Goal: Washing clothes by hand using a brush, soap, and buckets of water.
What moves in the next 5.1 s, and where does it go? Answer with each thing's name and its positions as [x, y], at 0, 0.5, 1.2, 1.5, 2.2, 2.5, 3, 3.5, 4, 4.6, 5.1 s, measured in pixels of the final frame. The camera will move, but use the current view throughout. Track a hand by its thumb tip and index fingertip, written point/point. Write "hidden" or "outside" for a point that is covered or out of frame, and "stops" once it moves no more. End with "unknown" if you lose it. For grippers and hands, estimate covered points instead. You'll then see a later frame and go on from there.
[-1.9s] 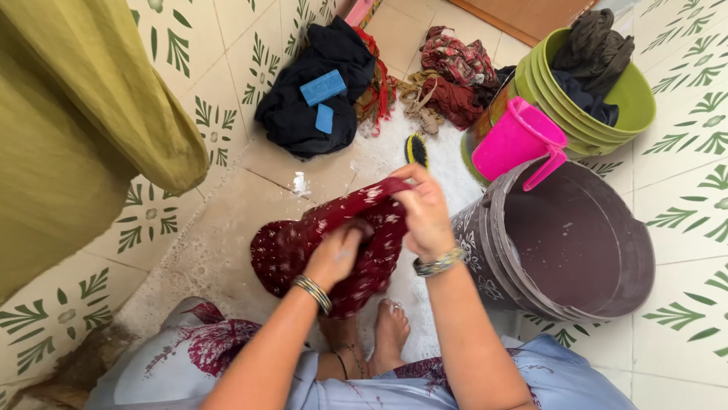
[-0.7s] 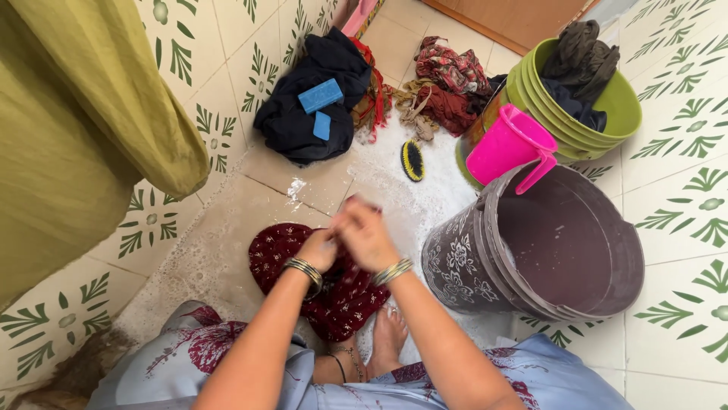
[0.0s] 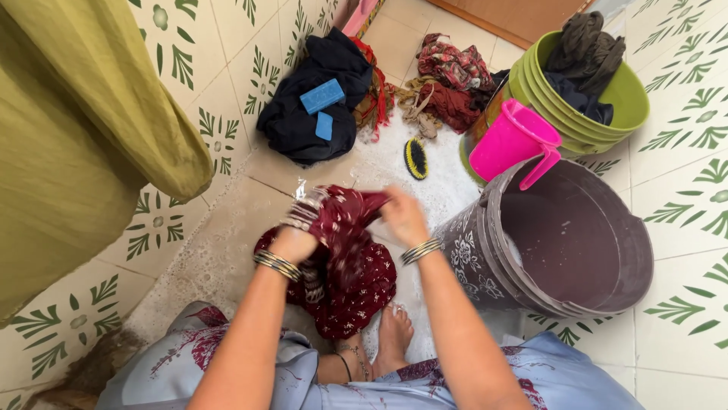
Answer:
maroon patterned dress: [341, 262] [335, 258] [349, 263] [331, 271] [305, 256] [317, 256] [332, 250] [342, 266] [339, 254] [331, 264] [330, 252]
left hand: [323, 222]/[333, 222] [312, 204]/[331, 200] [331, 265]/[322, 241] [319, 293]/[326, 276] [381, 233]/[381, 230] [406, 259]/[406, 255] [285, 196]/[265, 178] [365, 231]/[356, 226] [328, 200]/[332, 203] [346, 224]/[338, 208] [292, 190]/[297, 185]
right hand: [385, 205]/[378, 199] [358, 207]/[358, 211] [440, 170]/[449, 165] [377, 223]/[387, 207] [351, 230]/[347, 228] [377, 226]/[372, 223] [373, 238]/[383, 234] [371, 212]/[372, 206] [390, 221]/[390, 213] [353, 213]/[350, 213] [383, 180]/[382, 180]

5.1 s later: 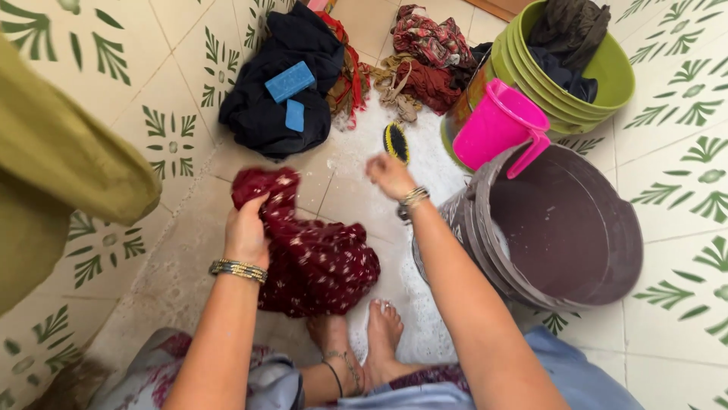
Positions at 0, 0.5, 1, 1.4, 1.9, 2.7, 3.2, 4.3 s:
maroon patterned dress: [313, 256] [319, 292] [328, 281] [302, 289] [374, 140] [341, 200] [346, 185] [346, 203]
yellow and black scrub brush: [396, 143] [405, 146] [402, 281] stops
left hand: [263, 192]/[269, 184] [295, 263]/[259, 244] [318, 266]/[318, 247] [262, 248]/[256, 227] [314, 183]/[304, 169] [322, 265]/[313, 251] [259, 192]/[265, 194] [270, 228]/[269, 196]
right hand: [368, 167]/[368, 166] [398, 181]/[400, 156] [385, 238]/[388, 232] [332, 276]/[311, 253] [440, 122]/[460, 108] [364, 229]/[364, 216] [342, 202]/[353, 194] [359, 226]/[347, 208]

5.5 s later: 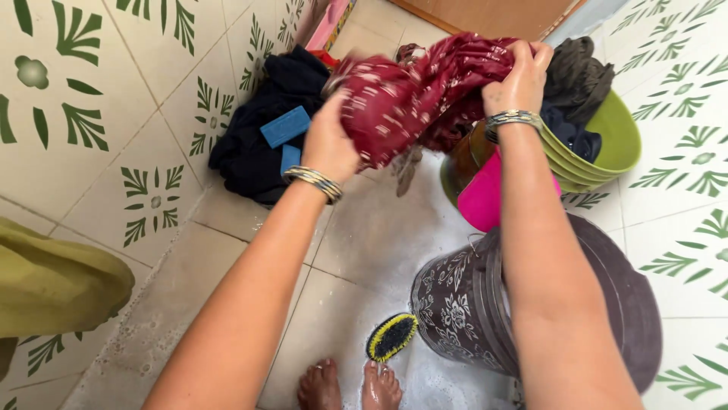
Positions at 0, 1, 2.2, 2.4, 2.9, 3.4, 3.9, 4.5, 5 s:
maroon patterned dress: [421, 97] [378, 241] [347, 228] [333, 235] [333, 235] [333, 235] [333, 235] [335, 250] [332, 256]
pink plastic mug: [489, 196] [566, 302] [585, 312] [581, 378] [614, 361] [538, 351] stops
small blue soap bar: [290, 159] [290, 159] [290, 159] [290, 159] [290, 159] [290, 159] [289, 181] [308, 316] [278, 322]
left hand: [363, 121]/[357, 90] [314, 288]/[309, 278] [319, 349]/[312, 343] [377, 276]/[382, 283] [293, 309]/[277, 298] [273, 361]/[222, 330] [272, 357]/[224, 325] [282, 393]/[272, 339] [272, 409]/[270, 367]
right hand: [501, 85]/[509, 55] [583, 279]/[564, 258] [603, 316]/[612, 302] [517, 359]/[499, 336] [611, 303]/[622, 296] [418, 227]/[431, 205] [292, 182]/[295, 160] [288, 337]/[279, 316] [288, 330]/[257, 331]

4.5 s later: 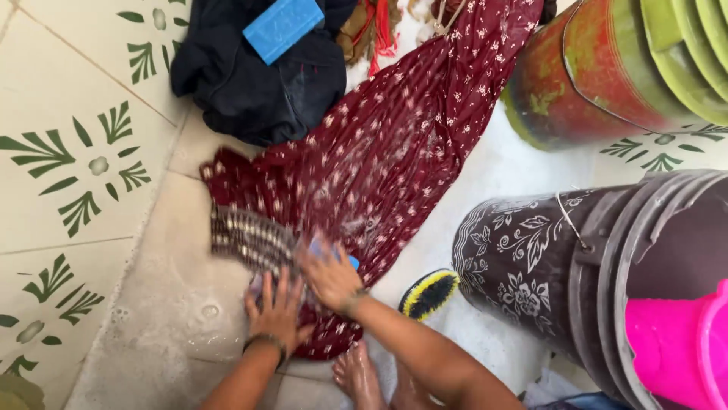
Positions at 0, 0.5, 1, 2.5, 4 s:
small blue soap bar: [336, 256] [304, 271] [283, 215] [337, 243] [302, 239]
left hand: [315, 334]/[296, 278] [306, 345]/[297, 302] [310, 352]/[298, 305] [290, 277]/[251, 250] [265, 303]/[250, 292]
right hand: [314, 275]/[300, 252] [314, 271]/[278, 276] [284, 230]/[266, 223] [338, 241]/[334, 235] [322, 227]/[313, 217]

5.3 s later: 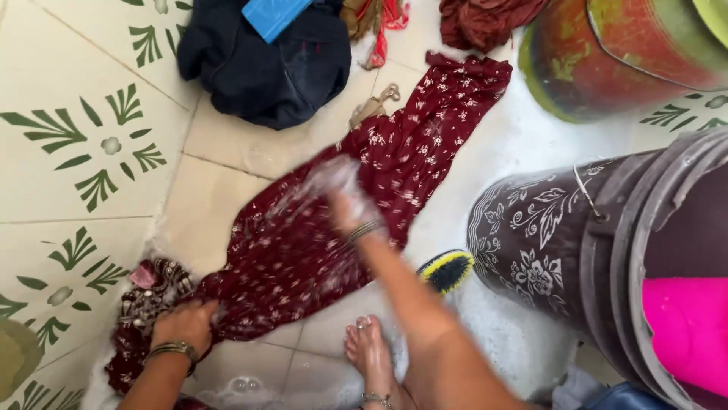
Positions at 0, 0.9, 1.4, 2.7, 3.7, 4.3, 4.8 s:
maroon patterned dress: [318, 233] [317, 243] [323, 245] [330, 240] [339, 202] [333, 228] [326, 259]
small blue soap bar: [339, 182] [367, 201] [367, 201] hidden [399, 145] [405, 183] [333, 230]
beige cloth: [373, 107] [356, 118] [428, 58] [411, 5] stops
left hand: [201, 333]/[214, 318] [292, 316]/[250, 264] [292, 319]/[250, 267] [287, 240]/[260, 225] [299, 267]/[276, 230] [296, 273]/[261, 247] [318, 343]/[302, 332]
right hand: [325, 216]/[309, 189] [346, 128]/[360, 112] [463, 0]/[474, 11] [412, 173]/[453, 148] [395, 158]/[386, 132] [394, 184]/[390, 185] [343, 224]/[336, 223]

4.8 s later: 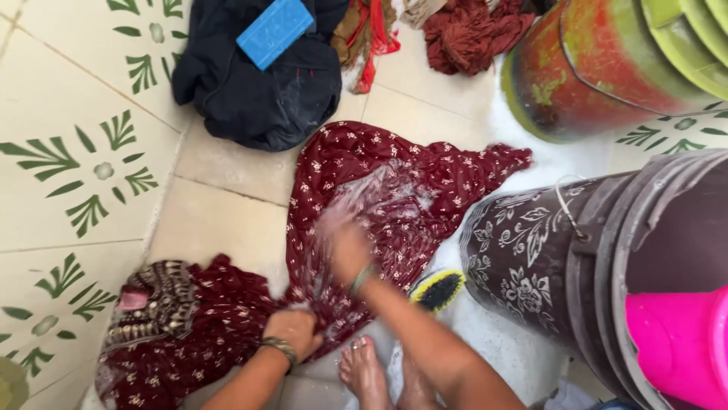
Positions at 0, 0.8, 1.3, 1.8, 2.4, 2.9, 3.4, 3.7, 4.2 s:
maroon patterned dress: [330, 256] [333, 271] [355, 282] [327, 278] [304, 282] [314, 269] [309, 264] [314, 270] [305, 267]
small blue soap bar: [339, 228] [370, 207] [437, 193] [317, 219] [325, 223] [443, 223] [424, 200] [434, 186] [406, 128]
left hand: [322, 340]/[305, 329] [335, 333]/[319, 322] [356, 225]/[349, 218] [302, 268]/[258, 219] [287, 319]/[242, 252] [355, 252]/[358, 216] [381, 299]/[371, 265] [320, 253]/[276, 258] [235, 218]/[196, 193]
right hand: [349, 222]/[341, 221] [363, 227]/[353, 196] [439, 184]/[446, 151] [313, 203]/[319, 192] [331, 223]/[328, 218] [435, 229]/[435, 229] [408, 195]/[424, 174] [426, 183]/[431, 177] [398, 140]/[400, 133]

